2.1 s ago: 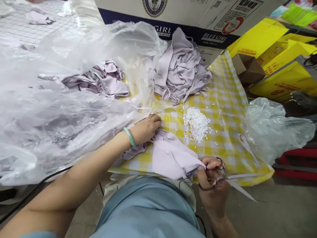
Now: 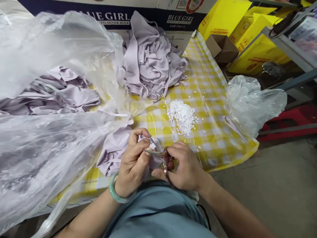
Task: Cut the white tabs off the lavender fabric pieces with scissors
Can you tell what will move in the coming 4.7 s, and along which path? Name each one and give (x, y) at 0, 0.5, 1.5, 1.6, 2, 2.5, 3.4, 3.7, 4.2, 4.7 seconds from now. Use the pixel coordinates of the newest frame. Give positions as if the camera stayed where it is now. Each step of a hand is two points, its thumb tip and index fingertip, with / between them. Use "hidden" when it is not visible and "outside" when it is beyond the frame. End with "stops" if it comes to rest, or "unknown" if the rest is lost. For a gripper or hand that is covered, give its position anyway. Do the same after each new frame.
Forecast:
metal scissors: (162, 157) (161, 155) (162, 168) (158, 165) (215, 74) (167, 82) (169, 165) (151, 144) (163, 131) (165, 148)
lavender fabric piece: (153, 153) (156, 151) (141, 152) (138, 152) (172, 126) (135, 50) hidden hidden hidden hidden
lavender fabric piece: (113, 151) (113, 151) (113, 151) (113, 151) (113, 151) (113, 151) (137, 162) (133, 163) (137, 150) (123, 154)
left hand: (150, 148)/(153, 159) (153, 150)/(156, 160) (117, 150)/(125, 164) (112, 155)/(123, 153) (160, 81)/(166, 78) (139, 56)/(135, 51) (143, 137)/(145, 142) (138, 142)/(142, 143) (144, 142)/(148, 151) (150, 137)/(155, 149)
right hand: (151, 172)/(171, 167) (152, 168)/(171, 166) (160, 172)/(163, 160) (160, 168)/(160, 162) (161, 93)/(182, 79) (156, 82)/(164, 78) (166, 168)/(164, 165) (149, 150)/(153, 145) (147, 136)/(150, 134) (155, 157)/(168, 154)

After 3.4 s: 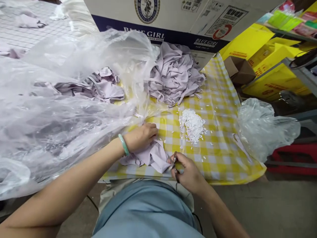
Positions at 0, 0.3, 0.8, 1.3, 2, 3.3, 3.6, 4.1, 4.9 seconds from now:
metal scissors: (175, 165) (162, 143) (177, 132) (175, 148) (176, 151) (196, 154) (187, 143) (139, 148) (166, 124)
lavender fabric piece: (149, 155) (145, 155) (157, 141) (146, 141) (150, 142) (158, 148) (157, 146) (134, 148) (149, 139)
left hand: (156, 135)/(156, 140) (151, 139)/(154, 140) (164, 136)/(164, 145) (167, 134)/(169, 145) (170, 140)/(172, 150) (158, 129)/(166, 131) (166, 127)/(169, 128) (126, 137)/(124, 136) (139, 140)/(137, 141)
right hand: (171, 168)/(171, 165) (158, 148)/(163, 144) (163, 134)/(165, 133) (165, 154)/(176, 154) (164, 157)/(179, 159) (184, 154)/(187, 158) (170, 146)/(180, 141) (145, 149)/(145, 145) (157, 128)/(162, 128)

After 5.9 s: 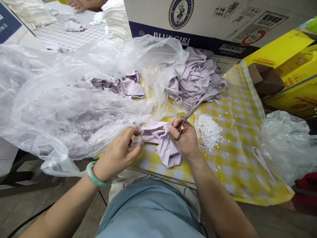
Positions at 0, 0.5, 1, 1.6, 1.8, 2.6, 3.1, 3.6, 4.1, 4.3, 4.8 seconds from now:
metal scissors: (183, 122) (144, 147) (148, 147) (176, 129) (179, 129) (191, 151) (192, 152) (193, 152) (202, 158) (206, 157) (206, 146)
lavender fabric piece: (163, 141) (161, 135) (159, 136) (162, 141) (169, 145) (181, 147) (183, 145) (184, 141) (188, 137) (187, 138) (173, 147)
left hand: (140, 143)/(142, 137) (120, 137)/(124, 137) (132, 149)/(132, 152) (163, 144)/(162, 154) (168, 135)/(168, 142) (186, 136)/(186, 147) (190, 137)/(188, 149) (194, 141)/(196, 151) (207, 146)/(207, 156) (207, 145)/(205, 155) (175, 159)/(174, 145)
right hand: (169, 125)/(177, 127) (148, 151)/(150, 151) (144, 150)/(146, 146) (163, 131)/(166, 130) (163, 133)/(166, 132) (181, 158)/(195, 161) (181, 158)/(198, 161) (185, 157)/(199, 163) (196, 161)/(207, 170) (199, 159)/(210, 169) (206, 151)/(213, 152)

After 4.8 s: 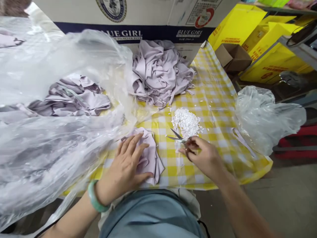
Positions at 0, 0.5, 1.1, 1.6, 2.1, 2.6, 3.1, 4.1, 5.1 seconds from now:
metal scissors: (183, 141) (151, 132) (172, 86) (170, 94) (176, 142) (158, 144) (162, 149) (153, 153) (142, 145)
lavender fabric piece: (147, 155) (140, 144) (147, 68) hidden hidden hidden hidden hidden hidden
lavender fabric piece: hidden hidden hidden (74, 86) (134, 136) (135, 140) (140, 147) (142, 148) (127, 164)
left hand: (151, 168)/(147, 153) (139, 136)/(147, 132) (148, 85)/(145, 79) (87, 94)/(87, 96) (122, 153)/(122, 157) (144, 175)/(144, 180) (124, 129)/(130, 125) (114, 152)/(126, 141) (110, 157)/(112, 154)
right hand: (184, 148)/(191, 146) (138, 142)/(143, 128) (162, 83)/(172, 86) (155, 88)/(165, 86) (170, 141)/(165, 143) (154, 148)/(155, 143) (150, 153)/(159, 146) (149, 156)/(151, 149) (128, 153)/(135, 146)

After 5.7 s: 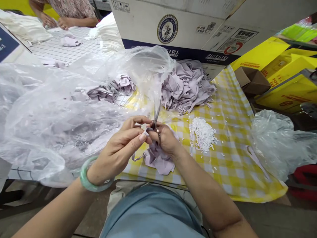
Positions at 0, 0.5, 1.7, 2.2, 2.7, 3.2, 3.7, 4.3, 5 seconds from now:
metal scissors: (156, 123) (177, 149) (195, 159) (198, 161) (207, 150) (170, 135) (176, 142) (171, 127) (170, 132)
lavender fabric piece: (158, 155) (167, 155) (175, 141) (177, 142) (181, 142) (158, 157) (160, 154) (157, 150) (160, 162)
left hand: (147, 135)/(153, 147) (165, 133)/(167, 147) (192, 148)/(195, 159) (199, 149)/(200, 160) (181, 160)/(167, 173) (148, 134)/(158, 129) (158, 139)/(165, 139) (158, 152)/(156, 151) (170, 136)/(172, 146)
right hand: (141, 131)/(147, 131) (166, 156)/(177, 151) (185, 163)/(199, 168) (192, 163)/(206, 172) (195, 151)/(199, 149) (163, 139)/(166, 137) (168, 146)/(169, 141) (164, 131)/(166, 128) (158, 139)/(163, 139)

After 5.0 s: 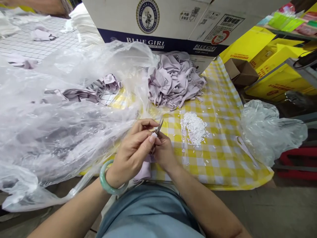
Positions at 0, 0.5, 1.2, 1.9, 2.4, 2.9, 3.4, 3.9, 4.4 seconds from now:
metal scissors: (158, 130) (173, 153) (178, 156) (182, 157) (194, 144) (195, 133) (198, 134) (175, 139) (158, 149)
lavender fabric piece: (145, 164) (144, 149) (151, 149) (156, 151) (151, 152) (159, 144) (177, 69) hidden hidden
left hand: (153, 136)/(157, 146) (165, 140)/(167, 152) (172, 145)/(174, 158) (182, 148)/(183, 160) (142, 148)/(141, 150) (157, 135)/(158, 138) (184, 108)/(181, 98) (178, 140)/(177, 133) (97, 146)/(95, 151)
right hand: (144, 138)/(150, 138) (163, 161)/(176, 160) (166, 163)/(181, 164) (176, 161)/(187, 169) (188, 145)/(176, 148) (187, 132)/(188, 134) (187, 132)/(185, 135) (173, 144)/(173, 139) (159, 139)/(162, 146)

